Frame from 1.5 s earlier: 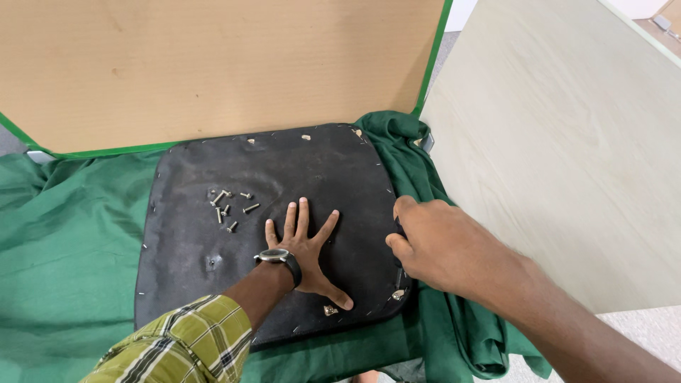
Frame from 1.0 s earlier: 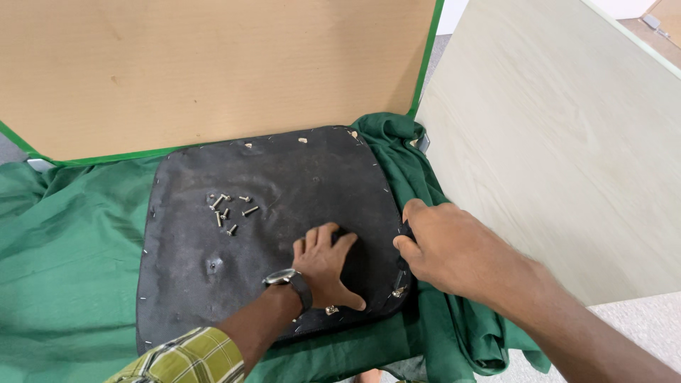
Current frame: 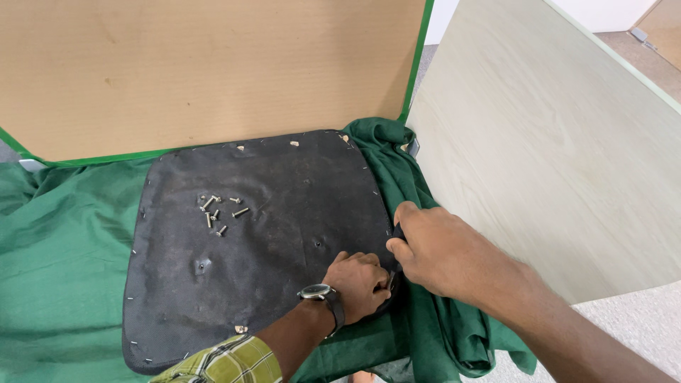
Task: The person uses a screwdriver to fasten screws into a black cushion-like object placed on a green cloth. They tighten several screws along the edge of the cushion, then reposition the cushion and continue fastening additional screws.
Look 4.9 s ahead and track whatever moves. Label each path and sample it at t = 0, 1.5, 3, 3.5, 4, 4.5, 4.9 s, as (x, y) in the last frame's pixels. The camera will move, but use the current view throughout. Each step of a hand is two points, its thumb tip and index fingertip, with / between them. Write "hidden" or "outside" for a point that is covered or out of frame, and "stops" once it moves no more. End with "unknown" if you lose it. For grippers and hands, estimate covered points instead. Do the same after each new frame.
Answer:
black seat cushion: (261, 243) (261, 243) (261, 243) (261, 243) (259, 228) stops
black-handled screwdriver: (398, 240) (404, 242) (351, 217) (321, 212) (336, 211) (353, 197) (353, 193)
left hand: (388, 296)/(381, 293) (389, 299)/(378, 296) (303, 282)/(293, 256) (274, 270)/(248, 241) (276, 262)/(219, 223) (274, 257)/(204, 227) (262, 248)/(199, 214)
right hand: (391, 245)/(411, 230) (399, 249)/(396, 223) (339, 231)/(357, 198) (316, 222)/(326, 204) (324, 225)/(347, 213) (329, 219)/(363, 211) (330, 219)/(359, 209)

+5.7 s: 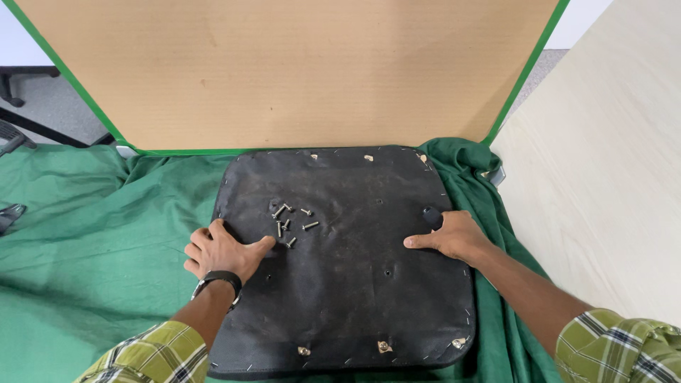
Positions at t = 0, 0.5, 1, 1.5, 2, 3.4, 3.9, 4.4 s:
black seat cushion: (337, 251) (338, 248) (332, 255) (327, 264) (325, 270) (320, 272) (320, 277) (317, 277)
black-handled screwdriver: (435, 220) (448, 231) (452, 247) (455, 285) (438, 246) (437, 240) (440, 282) (430, 247)
left hand: (270, 244)/(220, 225) (268, 234)/(208, 238) (265, 226)/(206, 219) (269, 216)/(222, 197) (283, 227)/(253, 203) (279, 216)/(217, 200) (296, 208)/(248, 180) (296, 209)/(259, 187)
right hand: (408, 247)/(438, 240) (416, 245)/(433, 237) (420, 261)/(435, 257) (421, 293)/(437, 291) (421, 268)/(450, 262) (408, 271)/(443, 265) (408, 303)/(445, 307) (412, 266)/(430, 267)

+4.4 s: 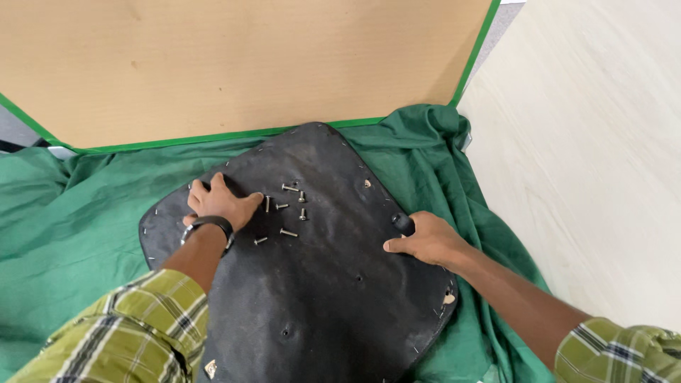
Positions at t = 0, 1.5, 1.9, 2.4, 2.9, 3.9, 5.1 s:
black seat cushion: (293, 266) (293, 251) (289, 260) stops
black-handled screwdriver: (406, 227) (417, 227) (412, 234) (413, 234) (402, 225) (322, 213) (340, 209)
silver screw: (261, 240) hidden hidden hidden hidden hidden (316, 207)
left hand: (262, 197)/(220, 176) (287, 197)/(249, 167) (283, 208)/(280, 202) (285, 209)/(283, 210) (258, 225)/(264, 206) (276, 231)/(269, 205) (318, 207)/(316, 199)
right hand: (388, 248)/(407, 247) (385, 246)/(410, 245) (384, 257)/(410, 254) (389, 261)/(407, 255) (385, 252)/(407, 242) (309, 223)/(317, 216) (323, 212)/(322, 205)

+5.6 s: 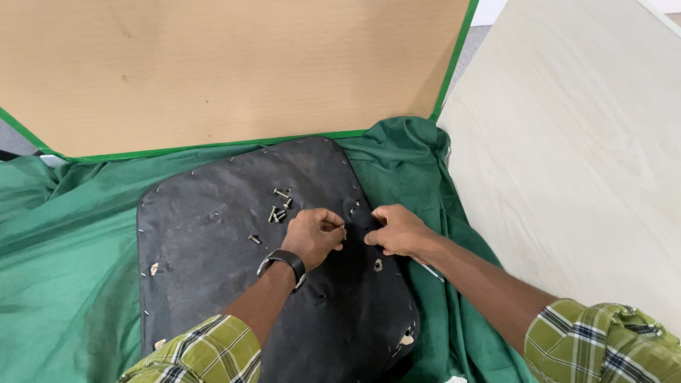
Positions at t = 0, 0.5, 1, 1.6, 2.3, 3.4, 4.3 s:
black-handled screwdriver: (377, 230) (397, 241) (397, 243) (397, 246) (398, 246) (398, 243) (402, 240)
silver screw: (344, 227) (370, 241) (378, 252) (379, 255) (378, 255) (375, 259) (378, 267)
left hand: (342, 233)/(341, 227) (373, 247)/(369, 240) (380, 259)/(373, 248) (377, 258)/(380, 251) (379, 258)/(378, 252) (375, 259)/(379, 250) (377, 273)/(380, 262)
right hand: (368, 239)/(376, 217) (384, 249)/(389, 246) (386, 253)/(390, 247) (387, 256)/(390, 249) (385, 258)/(388, 254) (387, 252)/(390, 245) (390, 247)/(393, 242)

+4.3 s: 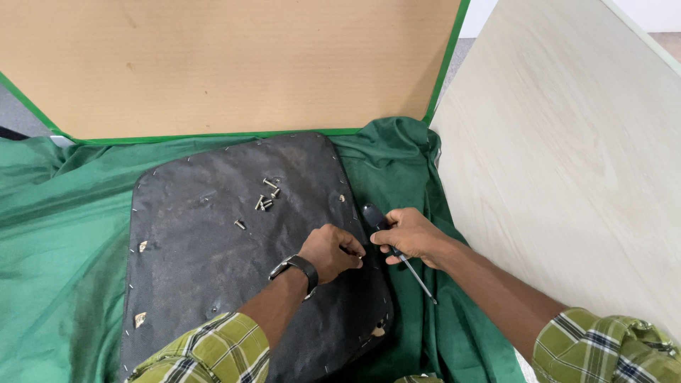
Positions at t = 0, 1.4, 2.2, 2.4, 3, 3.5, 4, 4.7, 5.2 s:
black-handled screwdriver: (385, 233) (381, 218) (385, 197) (384, 194) (374, 186) (368, 195) stops
left hand: (358, 263)/(362, 253) (363, 256)/(359, 247) (367, 256)/(365, 248) (363, 263)/(347, 258) (362, 257)/(353, 253) (361, 264)/(354, 253) (370, 262)/(355, 256) stops
right hand: (373, 239)/(377, 234) (367, 219)/(370, 210) (372, 200)/(383, 198) (374, 196)/(382, 194) (364, 189)/(374, 188) (360, 198)/(370, 196) stops

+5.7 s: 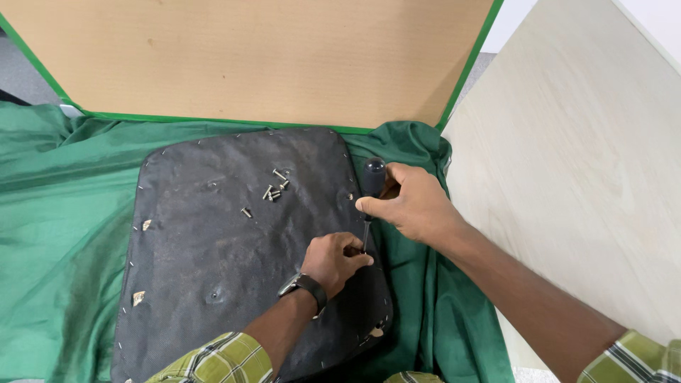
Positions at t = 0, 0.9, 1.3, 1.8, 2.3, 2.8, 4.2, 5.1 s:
black-handled screwdriver: (370, 196) (376, 197) (385, 205) (384, 219) (382, 214) (388, 215) (372, 214) (366, 212)
silver screw: (364, 253) hidden hidden hidden hidden hidden (352, 255) (352, 265)
left hand: (371, 260)/(361, 252) (367, 248)/(367, 240) (368, 255)/(362, 246) (366, 254)/(367, 247) (367, 259)/(365, 247) (374, 253)/(364, 249) (377, 245)/(366, 216) (367, 236)/(369, 219)
right hand: (360, 204)/(375, 197) (377, 198)/(374, 171) (374, 209)/(406, 196) (379, 218)/(380, 190) (376, 219)/(404, 204) (376, 205)/(389, 190) (357, 187)/(409, 215) (367, 208)/(375, 188)

